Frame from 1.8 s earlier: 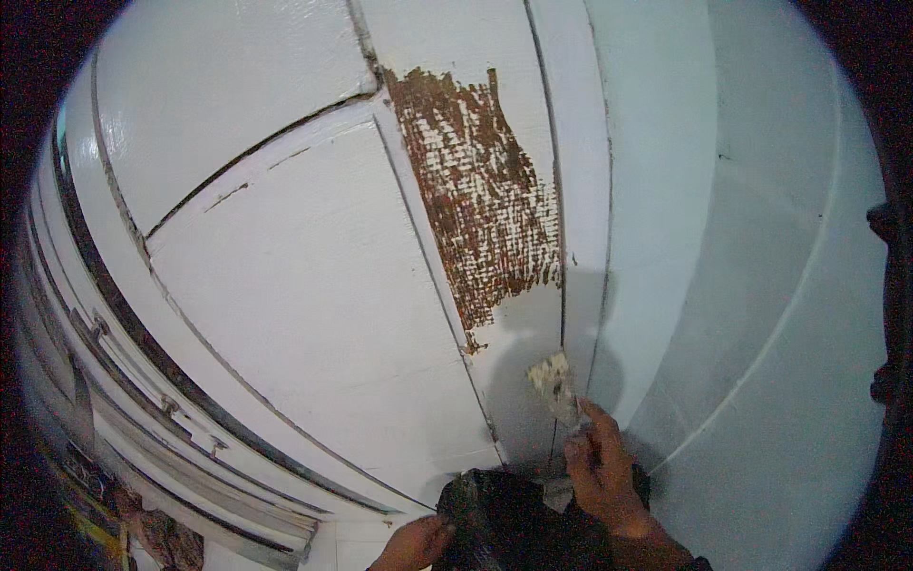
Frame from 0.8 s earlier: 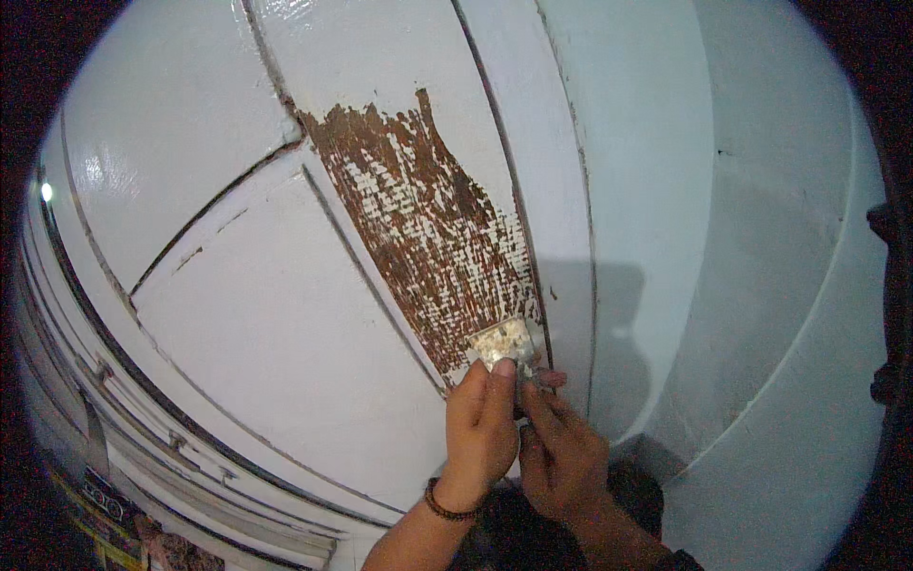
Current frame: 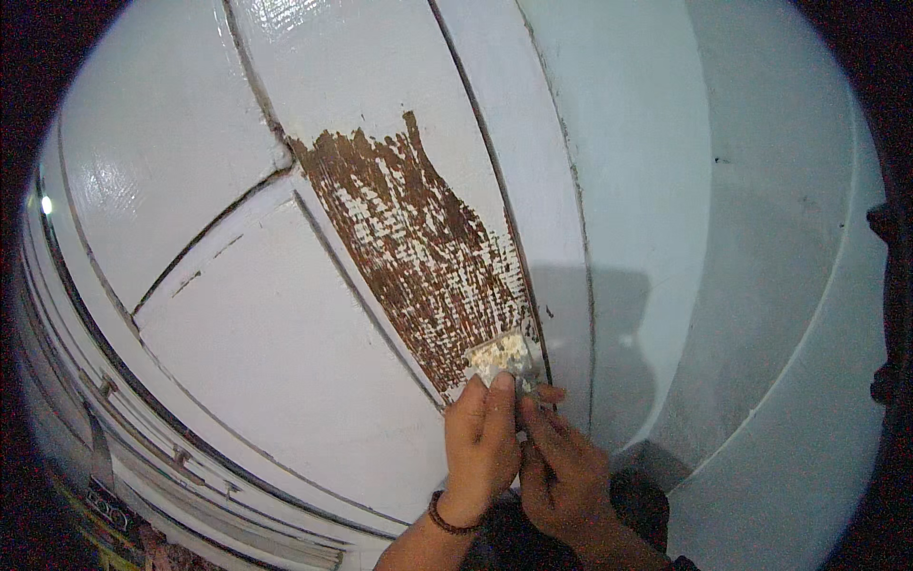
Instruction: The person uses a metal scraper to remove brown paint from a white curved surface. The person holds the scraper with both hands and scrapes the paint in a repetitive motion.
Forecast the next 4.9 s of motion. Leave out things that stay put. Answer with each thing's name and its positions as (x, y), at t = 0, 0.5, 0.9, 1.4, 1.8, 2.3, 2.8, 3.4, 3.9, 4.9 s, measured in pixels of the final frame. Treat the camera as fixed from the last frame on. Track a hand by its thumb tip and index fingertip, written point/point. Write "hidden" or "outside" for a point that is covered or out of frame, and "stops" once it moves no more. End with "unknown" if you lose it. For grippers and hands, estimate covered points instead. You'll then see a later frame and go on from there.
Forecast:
metal paint scraper: (519, 387) (520, 369) (524, 369) (531, 392) (528, 389) (524, 373) (528, 400) (530, 372) (528, 358) (519, 322)
left hand: (499, 373)/(524, 379) (497, 359)/(524, 357) (503, 359)/(531, 357) (508, 366)/(534, 369) (508, 366)/(534, 369) (502, 365)/(531, 359) (515, 378)/(534, 376) (519, 351)/(545, 356) (515, 335)/(540, 343) (503, 290)/(536, 303)

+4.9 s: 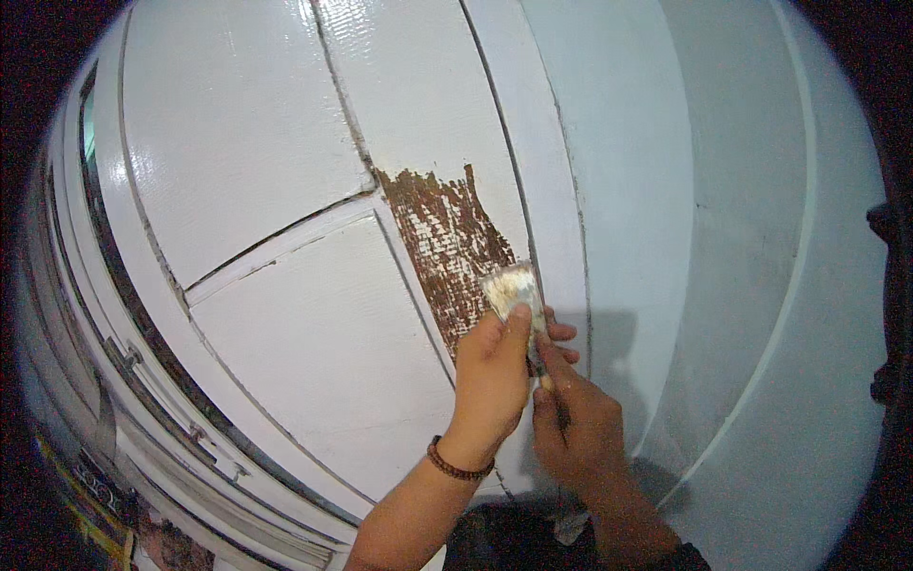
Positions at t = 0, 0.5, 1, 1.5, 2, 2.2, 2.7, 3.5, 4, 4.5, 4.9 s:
left hand: (521, 301)/(547, 314) (514, 303)/(534, 324) (505, 288)/(533, 315) (510, 333)/(527, 291) (509, 336)/(522, 296) (514, 337)/(523, 299) (517, 337)/(519, 297) (514, 332)/(518, 294) stops
right hand: (542, 393)/(545, 335) (548, 390)/(545, 325) (558, 377)/(549, 320) (555, 392)/(553, 329) (555, 390)/(549, 333) (562, 391)/(550, 335) (550, 389)/(546, 329) (550, 388)/(546, 326) (549, 383)/(546, 321) stops

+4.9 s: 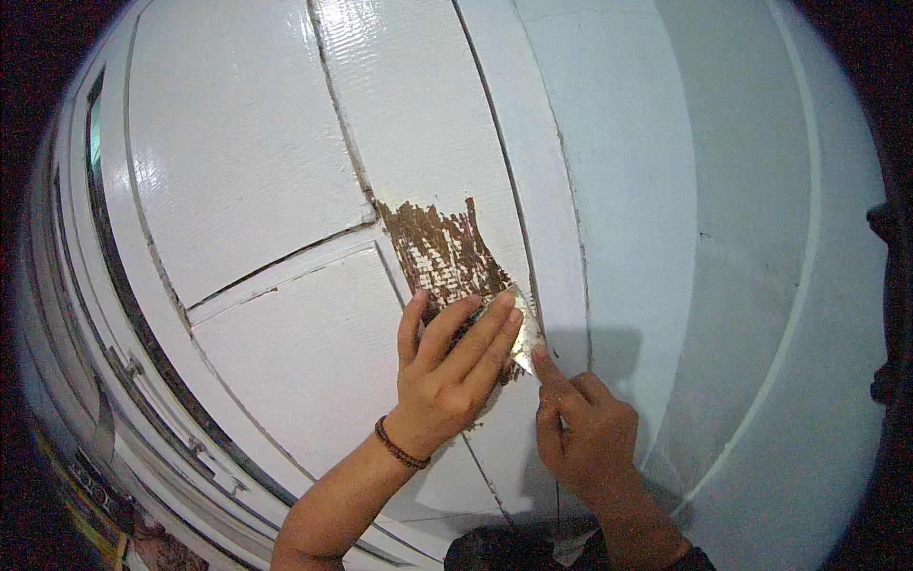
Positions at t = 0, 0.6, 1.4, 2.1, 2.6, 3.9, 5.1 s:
metal paint scraper: (532, 348) (536, 343) (541, 339) (552, 337) (552, 328) (579, 286) (521, 351)
left hand: (503, 358)/(515, 318) (505, 356)/(521, 313) (513, 355)/(526, 310) (516, 353)/(528, 307) (511, 347)/(522, 299) (505, 282)/(507, 259) (484, 353)/(498, 312)
right hand: (541, 405)/(538, 347) (549, 407)/(544, 346) (558, 404)/(550, 342) (579, 388)/(561, 345) (579, 382)/(562, 340) (604, 336)/(617, 292) (537, 423)/(527, 361)

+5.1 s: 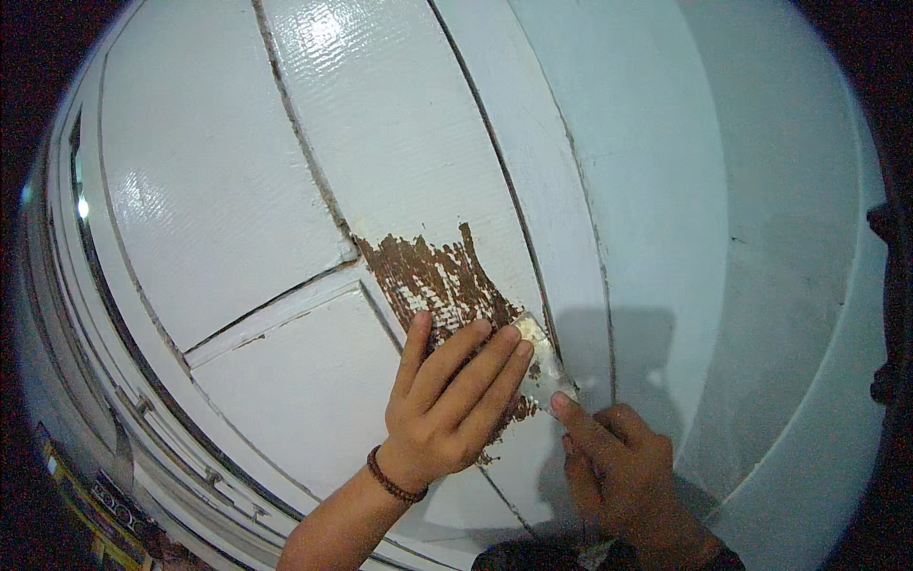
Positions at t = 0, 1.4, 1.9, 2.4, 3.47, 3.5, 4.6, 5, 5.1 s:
left hand: (510, 389)/(524, 347) (507, 391)/(521, 347) (507, 388)/(525, 348) (510, 386)/(526, 343) (515, 390)/(531, 344) (515, 390)/(531, 343) (520, 395)/(534, 353) stops

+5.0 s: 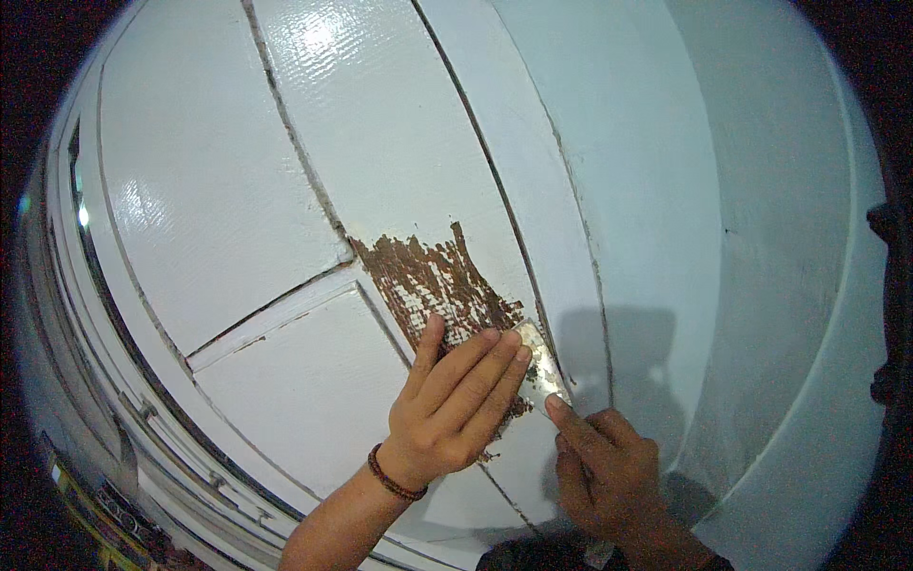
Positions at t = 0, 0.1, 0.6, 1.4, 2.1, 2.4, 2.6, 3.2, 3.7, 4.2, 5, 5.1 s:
metal paint scraper: (546, 385) (547, 384) (547, 385) (546, 383) (542, 373) (543, 373) (548, 381) (542, 371) (542, 371) (637, 462) (591, 412) (579, 409)
left hand: (506, 393)/(521, 351) (507, 392)/(521, 351) (506, 392)/(522, 353) (504, 388)/(520, 349) (502, 387)/(517, 344) (504, 385)/(520, 343) (507, 387)/(521, 344) (502, 381)/(520, 338) (504, 370)/(511, 317) (557, 416)/(555, 347) (488, 269)/(434, 164) (487, 274)/(435, 174)
right hand: (561, 454)/(551, 399) (560, 453)/(550, 398) (560, 451)/(551, 399) (556, 454)/(550, 396) (557, 449)/(548, 392) (560, 449)/(550, 393) (560, 449)/(551, 394) (558, 446)/(550, 389) (559, 440)/(548, 390) (640, 504)/(639, 472) (609, 468)/(604, 420) (595, 456)/(585, 402)

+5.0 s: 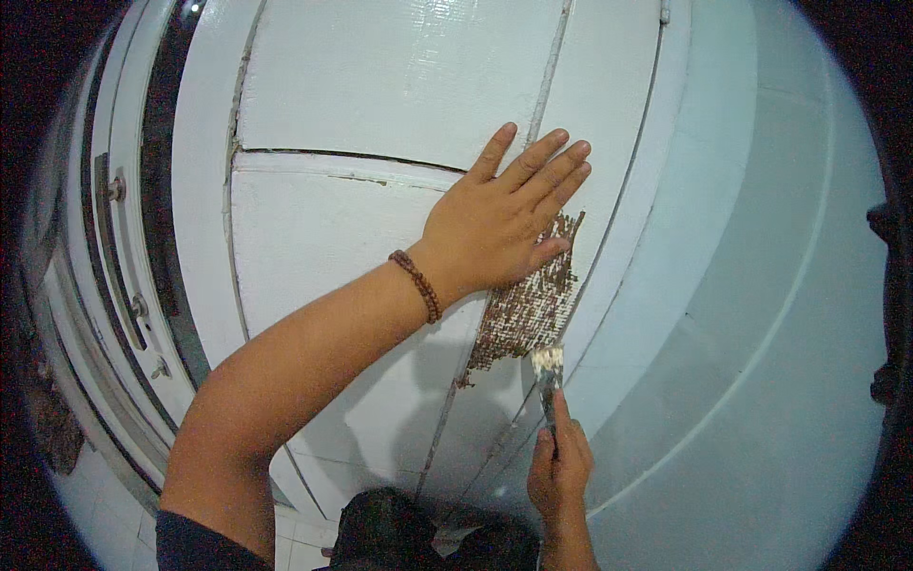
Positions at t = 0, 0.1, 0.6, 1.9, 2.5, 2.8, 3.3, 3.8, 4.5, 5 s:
metal paint scraper: (551, 385) (545, 379) (544, 380) (563, 335) (561, 336) (603, 239) (552, 317) (521, 361) (483, 433) (516, 443)
left hand: (566, 246)/(586, 168) (563, 249)/(582, 173) (525, 259)/(533, 191) (512, 267)/(517, 203) (501, 268)/(511, 203) (496, 267)/(510, 204) (488, 266)/(504, 204) (473, 267)/(496, 208) (549, 240)/(573, 160) (520, 362)/(551, 299)
right hand: (547, 435)/(560, 395) (541, 421)/(554, 374) (536, 402)/(552, 366) (556, 355)/(575, 310) (552, 358)/(574, 314) (593, 283)/(614, 235) (536, 353)/(556, 307) (510, 392)/(526, 342) (474, 455)/(486, 424) (502, 470)/(523, 434)

